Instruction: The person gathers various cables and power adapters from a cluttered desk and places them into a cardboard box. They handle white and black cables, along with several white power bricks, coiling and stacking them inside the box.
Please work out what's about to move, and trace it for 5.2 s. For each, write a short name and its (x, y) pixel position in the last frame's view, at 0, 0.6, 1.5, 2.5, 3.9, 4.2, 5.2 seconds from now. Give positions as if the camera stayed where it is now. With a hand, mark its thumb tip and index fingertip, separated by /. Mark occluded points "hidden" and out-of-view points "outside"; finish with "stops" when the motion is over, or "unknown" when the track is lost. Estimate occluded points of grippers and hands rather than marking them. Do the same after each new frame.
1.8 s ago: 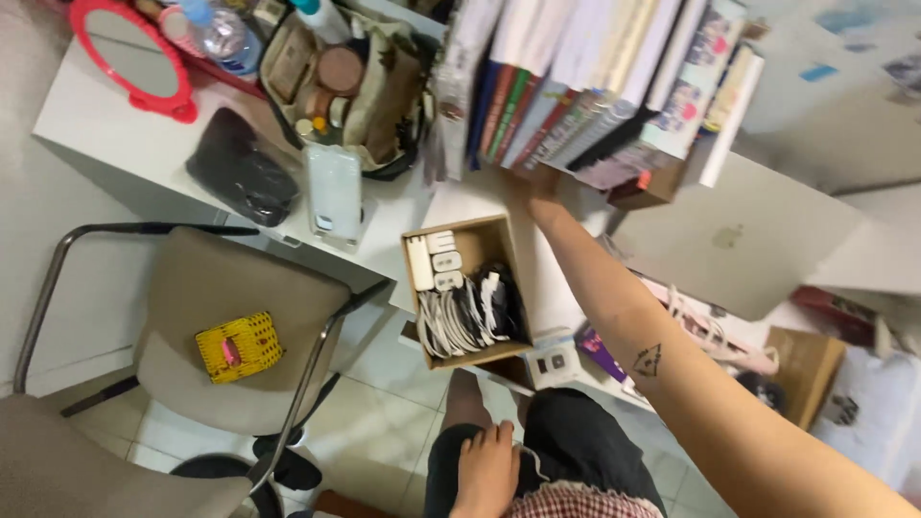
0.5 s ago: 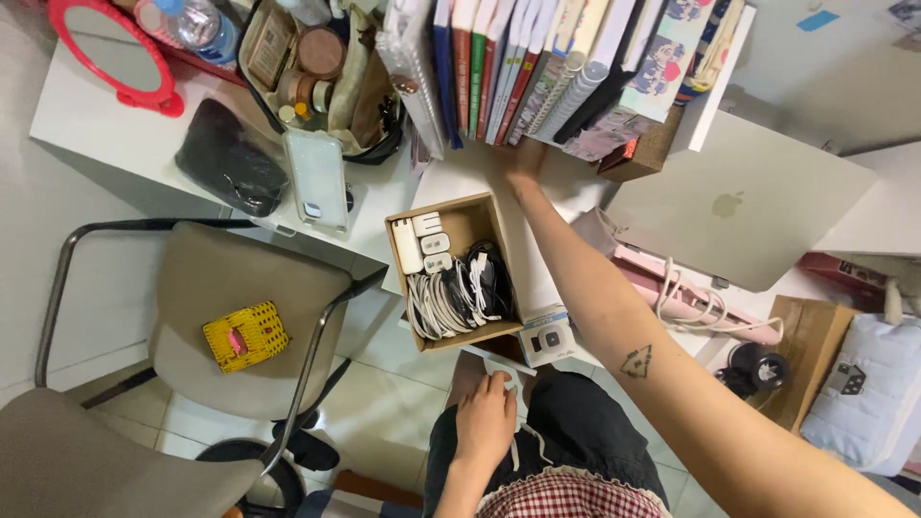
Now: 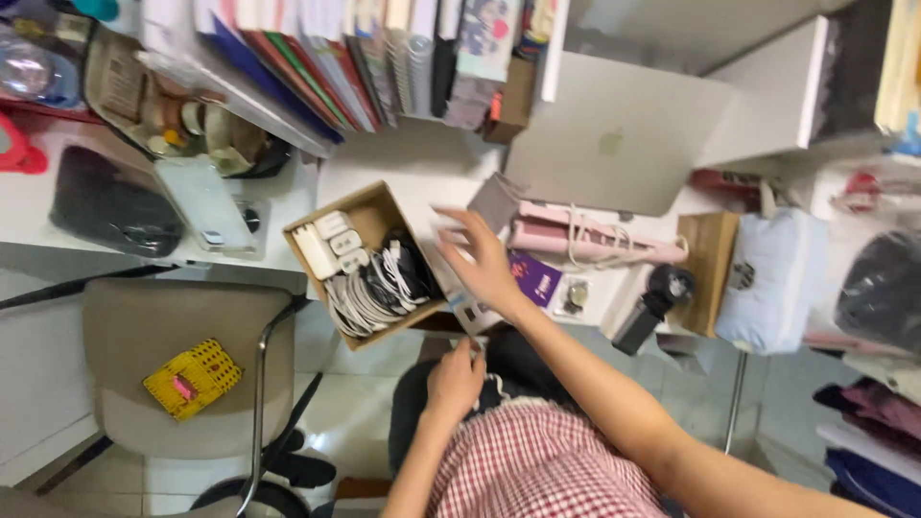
purple and black box: (532, 278) (537, 290) (549, 275) (445, 226) hidden hidden hidden
black handheld fan: (655, 305) (655, 305) (655, 305) (655, 305) (655, 305) (655, 305) (669, 321)
small white and blue gadget box: (473, 311) (490, 318) (488, 311) (484, 287) stops
left hand: (482, 356)/(477, 353) (503, 338)/(464, 337) (491, 340)/(474, 342) (423, 324)/(379, 285) (426, 371)/(415, 352) (450, 371)/(450, 357) (529, 324)/(518, 324)
right hand: (441, 242)/(449, 206) (557, 337)/(569, 276) (562, 325)/(542, 310) (454, 247)/(456, 259) (441, 110)/(472, 97) (459, 120)/(484, 103) (638, 338)/(691, 341)

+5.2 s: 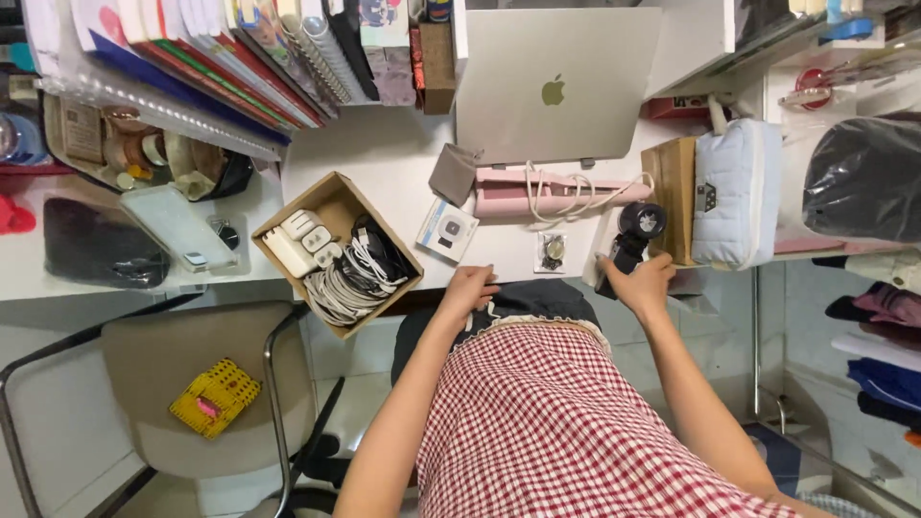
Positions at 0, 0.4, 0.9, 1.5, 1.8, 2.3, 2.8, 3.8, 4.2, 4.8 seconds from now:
small clear packet with metal trinket: (551, 252) (551, 252) (579, 250) (441, 228) (394, 134) (360, 123) (369, 124) (391, 125) stops
black handheld fan: (632, 242) (633, 240) (634, 239) (531, 257) (493, 260) (493, 249) (497, 248) (510, 261) stops
small gray pouch: (455, 174) (455, 174) (455, 174) (455, 174) (455, 174) (455, 174) (455, 174) (409, 243) (362, 275) (308, 229)
left hand: (493, 267)/(487, 272) (530, 255)/(516, 251) (563, 259)/(553, 254) (435, 234)/(416, 223) (390, 144)/(383, 141) (369, 104)/(358, 111) (395, 137)/(391, 141) (416, 251)/(407, 239) (354, 305)/(338, 289) (372, 263)/(335, 264)
right hand: (601, 262)/(656, 257) (614, 246)/(653, 244) (610, 241)/(643, 243) (544, 277)/(543, 249) (513, 279)/(503, 247) (509, 269)/(503, 240) (510, 268)/(505, 236) (438, 259)/(426, 208) (375, 268)/(358, 249) (315, 201)/(322, 209)

